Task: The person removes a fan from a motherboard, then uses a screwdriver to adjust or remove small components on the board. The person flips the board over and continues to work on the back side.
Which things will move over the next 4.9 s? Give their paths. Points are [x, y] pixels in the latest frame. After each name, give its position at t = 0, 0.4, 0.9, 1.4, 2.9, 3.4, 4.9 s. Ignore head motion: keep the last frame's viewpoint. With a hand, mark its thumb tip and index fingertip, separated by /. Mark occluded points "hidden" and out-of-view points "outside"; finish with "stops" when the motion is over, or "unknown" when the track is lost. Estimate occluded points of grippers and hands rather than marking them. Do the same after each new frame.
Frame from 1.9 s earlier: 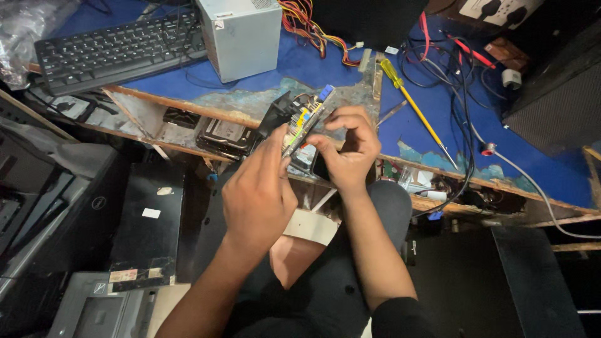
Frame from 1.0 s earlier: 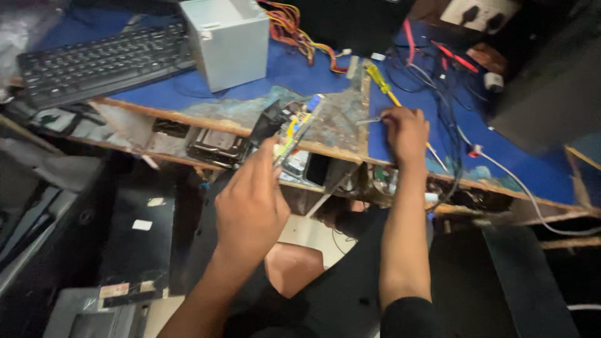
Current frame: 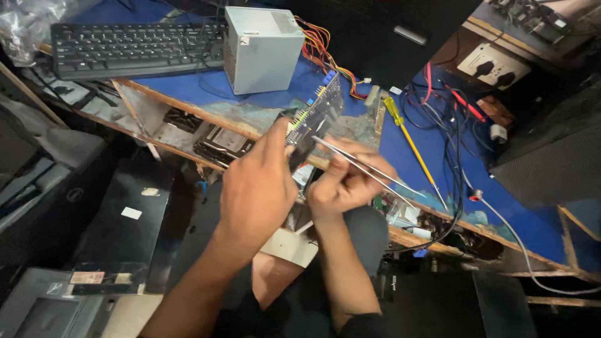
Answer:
blue motherboard with black fan: [313, 122] [302, 111] [322, 112] [331, 110] [325, 108] [325, 112] [348, 145]
metal tweezers: [366, 169] [360, 159] [352, 149] [351, 151] [339, 158] [331, 156] [346, 168]
left hand: [286, 155]/[283, 120] [268, 135]/[264, 105] [290, 145]/[283, 114] [309, 140]/[286, 111] [286, 140]/[281, 111] [284, 144]/[282, 114] [315, 173]/[317, 141]
right hand: [338, 154]/[362, 156] [338, 145]/[360, 147] [330, 136]/[352, 132] [327, 133]/[349, 136] [320, 137]/[329, 137] [312, 139]/[322, 138] [353, 166]/[350, 155]

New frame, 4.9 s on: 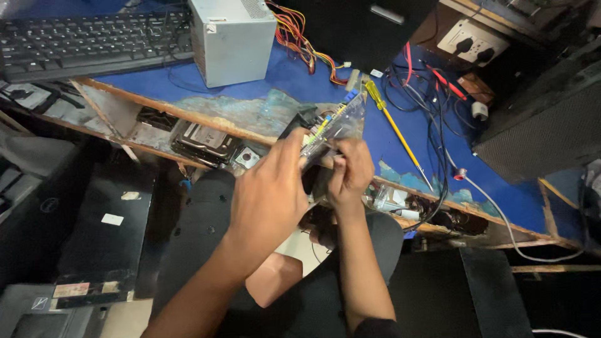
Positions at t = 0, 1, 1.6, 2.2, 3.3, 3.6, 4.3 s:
metal tweezers: [331, 156] [344, 160] [341, 163] [340, 165] [339, 170] stops
right hand: [338, 153]/[335, 142] [340, 146]/[338, 135] [337, 145]/[335, 134] [323, 143]/[332, 134] stops

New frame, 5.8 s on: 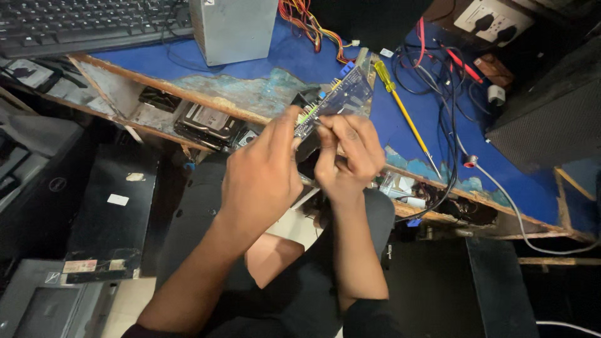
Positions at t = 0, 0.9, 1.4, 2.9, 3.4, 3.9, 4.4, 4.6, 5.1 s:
blue motherboard with black fan: [333, 103] [334, 109] [328, 115] stops
metal tweezers: [339, 155] [351, 153] [357, 160] [339, 158] [342, 159] [342, 161] [342, 160] [342, 160] [336, 160]
left hand: [294, 144]/[295, 106] [297, 150]/[299, 113] [294, 155]/[297, 116] stops
right hand: [324, 123]/[329, 116] [326, 125]/[340, 137] [376, 151]/[379, 121] [325, 129]/[329, 131] [328, 130]/[331, 132] [329, 131]/[327, 130] [323, 129]/[331, 135] stops

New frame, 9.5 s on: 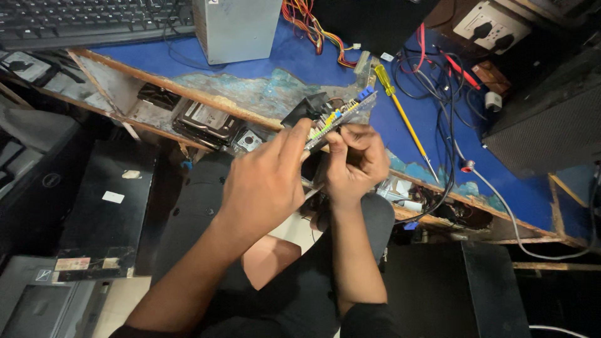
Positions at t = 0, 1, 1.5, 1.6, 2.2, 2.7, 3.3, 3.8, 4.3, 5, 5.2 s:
blue motherboard with black fan: [338, 117] [331, 125] [335, 126] [336, 122] [340, 120] [339, 120] [341, 120] [342, 121] [342, 123] [347, 129] [350, 133]
metal tweezers: [354, 160] hidden hidden hidden [343, 172] [343, 175] [343, 175] [344, 176] [344, 177] [382, 156] [393, 154]
left hand: [298, 159]/[303, 117] [292, 160]/[298, 120] [299, 160]/[305, 124] [298, 162]/[305, 121] [302, 161]/[309, 121] [300, 163]/[307, 120] [301, 163]/[306, 121] [300, 170]/[307, 122] [299, 173]/[306, 125] [306, 175]/[312, 126] [322, 201]/[316, 134]
right hand: [333, 131]/[344, 141] [363, 153]/[365, 126] [342, 144]/[353, 135] [330, 148]/[352, 143] [332, 139]/[361, 155] [329, 145]/[360, 160] [329, 146]/[358, 157] [331, 147]/[361, 151] [330, 147]/[358, 151] [343, 150]/[395, 142] [355, 144]/[408, 137]

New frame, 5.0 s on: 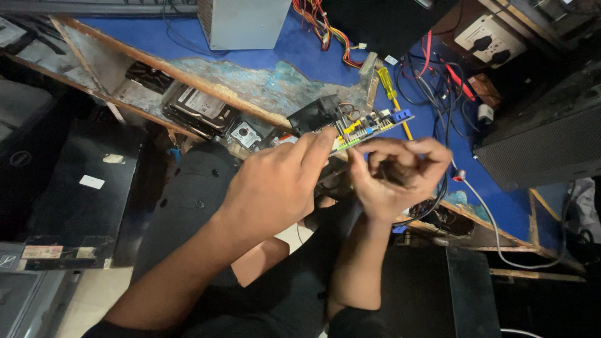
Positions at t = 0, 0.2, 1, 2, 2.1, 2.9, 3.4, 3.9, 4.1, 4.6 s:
metal tweezers: [394, 160] [406, 159] [407, 160] [362, 174] [361, 176] [359, 183] [359, 181] [358, 182] [358, 182] [363, 182]
left hand: [314, 174]/[327, 124] [329, 202]/[330, 133] [311, 174]/[328, 126] [309, 165]/[321, 119] [309, 165]/[320, 120] [313, 167]/[325, 121] [312, 170]/[327, 121] [314, 171]/[326, 122] [315, 175]/[327, 122] [312, 175]/[327, 122]
right hand: [353, 150]/[410, 147] [367, 145]/[422, 142] [353, 143]/[396, 138] [346, 143]/[373, 152] [344, 142]/[375, 153] [344, 145]/[378, 160] [346, 145]/[379, 160] [344, 150]/[379, 162] [344, 150]/[377, 159] [345, 147]/[377, 155]

